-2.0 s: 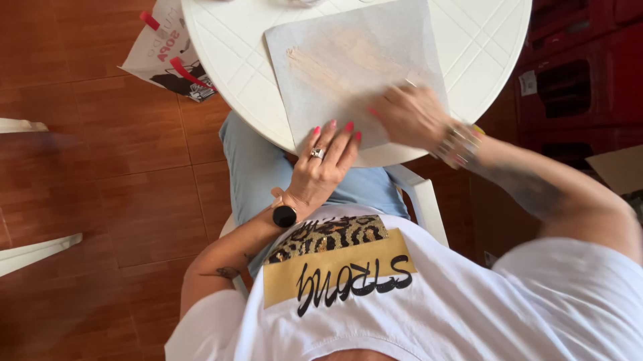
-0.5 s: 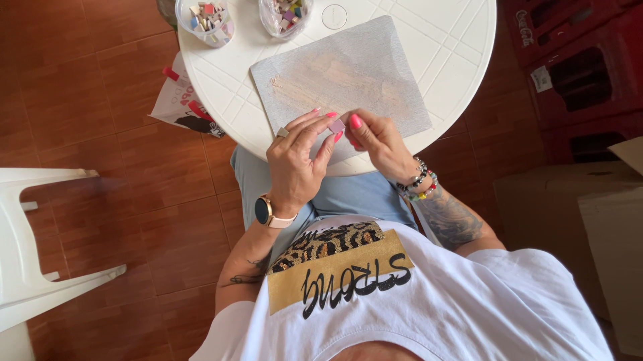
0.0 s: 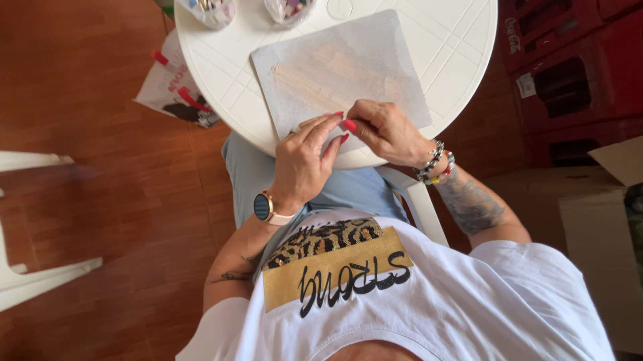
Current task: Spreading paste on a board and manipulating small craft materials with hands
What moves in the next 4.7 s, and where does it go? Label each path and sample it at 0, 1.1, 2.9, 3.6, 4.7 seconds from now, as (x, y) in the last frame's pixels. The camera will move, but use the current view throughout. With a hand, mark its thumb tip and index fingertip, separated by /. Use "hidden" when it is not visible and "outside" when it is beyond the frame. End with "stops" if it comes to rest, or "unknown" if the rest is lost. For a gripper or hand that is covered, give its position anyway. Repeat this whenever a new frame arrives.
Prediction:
left hand: (344, 134)/(345, 116) (347, 146)/(349, 131) (333, 153)/(343, 140) (333, 147)/(347, 133) (340, 149)/(353, 134)
right hand: (347, 122)/(345, 128) (381, 125)/(389, 119) unknown

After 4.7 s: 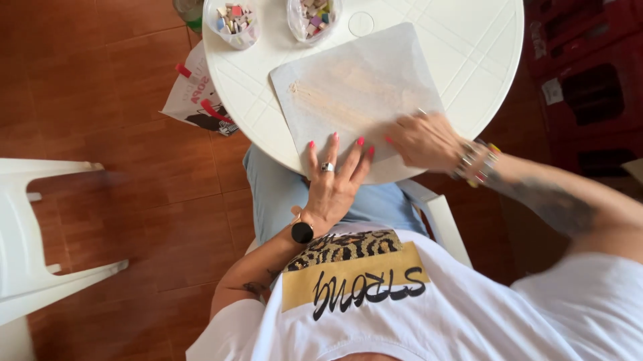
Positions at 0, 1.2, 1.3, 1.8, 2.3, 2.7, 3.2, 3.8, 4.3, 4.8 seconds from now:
left hand: (357, 166)/(371, 151) (356, 166)/(372, 152) (355, 164)/(368, 151) (347, 162)/(365, 150) (353, 160)/(359, 148) (350, 161)/(361, 149) (338, 161)/(360, 151) (346, 158)/(355, 152) stops
right hand: (388, 141)/(398, 142) (355, 113)/(364, 118) (395, 134)/(400, 137) (306, 88)/(318, 87) (374, 123)/(379, 118) (355, 110)/(360, 110) (306, 80)/(324, 85) (358, 110)/(374, 113) (401, 135)/(407, 135) (315, 86)/(319, 84)

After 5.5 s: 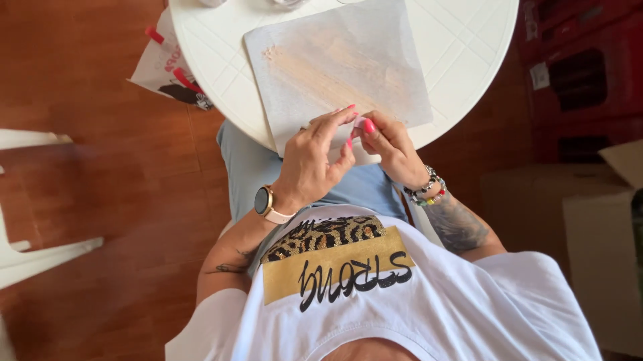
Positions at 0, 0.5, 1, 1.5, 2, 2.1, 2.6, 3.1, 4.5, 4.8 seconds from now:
small lilac square tile: (359, 122) (359, 126) (355, 121) (351, 116) (346, 111) (349, 112) (350, 109) (341, 106) (346, 112) (339, 115)
left hand: (350, 145)/(356, 106) (354, 141)/(361, 119) (352, 170)/(358, 123) (348, 172)/(355, 120) (335, 131)/(354, 92) (334, 130)/(355, 96) (340, 120)/(356, 99) (338, 121)/(344, 95) (345, 145)/(348, 90) (337, 139)/(347, 92)
right hand: (368, 123)/(353, 136) (367, 126)/(354, 138) (379, 102)/(390, 103) (380, 95)/(393, 102) (341, 118)/(334, 123) (346, 117)/(341, 124) (352, 107)/(346, 121) (344, 107)/(339, 119) (349, 118)/(341, 129) (337, 123)/(332, 129)

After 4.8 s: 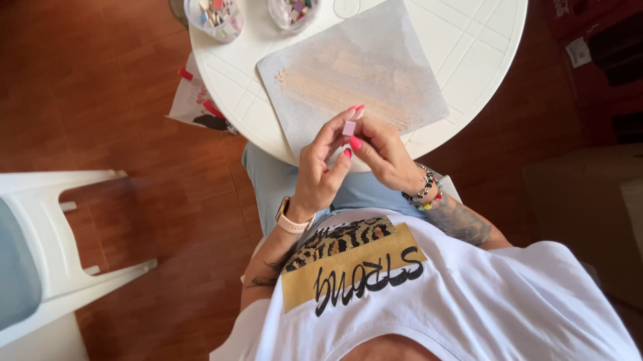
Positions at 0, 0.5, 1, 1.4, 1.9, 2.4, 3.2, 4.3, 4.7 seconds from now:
left hand: (350, 151)/(354, 106) (341, 152)/(348, 110) (338, 146)/(343, 119) (342, 144)/(343, 128) (363, 157)/(349, 119) (364, 159)/(378, 143) (364, 157)/(375, 138) (356, 152)/(369, 143) (357, 153)/(370, 141)
right hand: (347, 136)/(345, 142) (343, 143)/(341, 145) (355, 131)/(348, 139) (366, 125)/(352, 143) (357, 115)/(361, 123) (375, 92)/(380, 91) (361, 83)/(379, 84) (335, 76)/(343, 73) (352, 85)/(359, 82)

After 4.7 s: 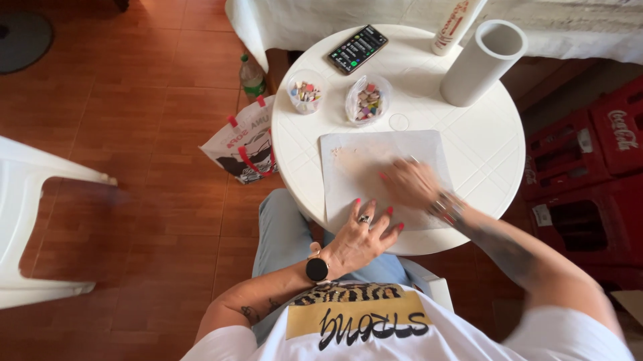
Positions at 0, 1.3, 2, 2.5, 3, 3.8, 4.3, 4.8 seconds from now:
small lilac square tile: hidden (407, 204) hidden hidden (391, 198) (382, 195) (392, 197) (388, 202)
left hand: (382, 234)/(398, 228) (399, 220)/(413, 193) (397, 249)/(403, 211) (400, 240)/(401, 208) (379, 205)/(396, 186) (376, 199)/(387, 186) (386, 205)/(392, 195) (385, 208)/(394, 191)
right hand: (387, 180)/(392, 180) (406, 207)/(396, 210) (406, 187)/(408, 187) (432, 211)/(435, 212) (388, 201)/(379, 205) (376, 208)/(371, 211) (393, 200)/(384, 205) (395, 203)/(386, 210)

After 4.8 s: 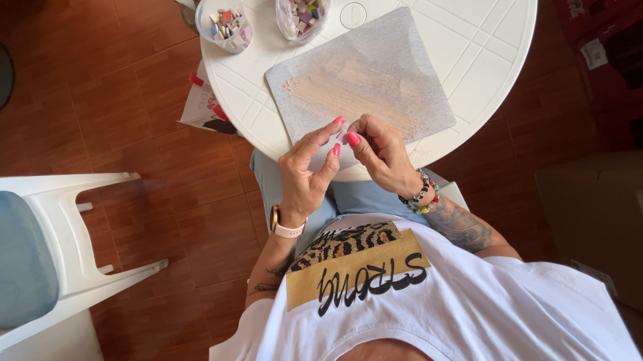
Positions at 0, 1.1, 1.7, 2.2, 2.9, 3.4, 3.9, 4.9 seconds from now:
small lilac square tile: (345, 136) hidden hidden (343, 158) (341, 160) hidden hidden hidden
left hand: (337, 149)/(341, 126) (356, 180)/(350, 157) (342, 167)/(341, 159) (340, 179)/(336, 144) (334, 175)/(339, 148) (356, 185)/(349, 158) (333, 169)/(338, 165) (353, 180)/(348, 162)
right hand: (351, 136)/(347, 145) (383, 138)/(392, 139) (358, 120)/(362, 124) (348, 164)/(344, 170) (343, 178)/(339, 172) (381, 151)/(390, 150) (315, 115)/(324, 115) (385, 154)/(392, 155)

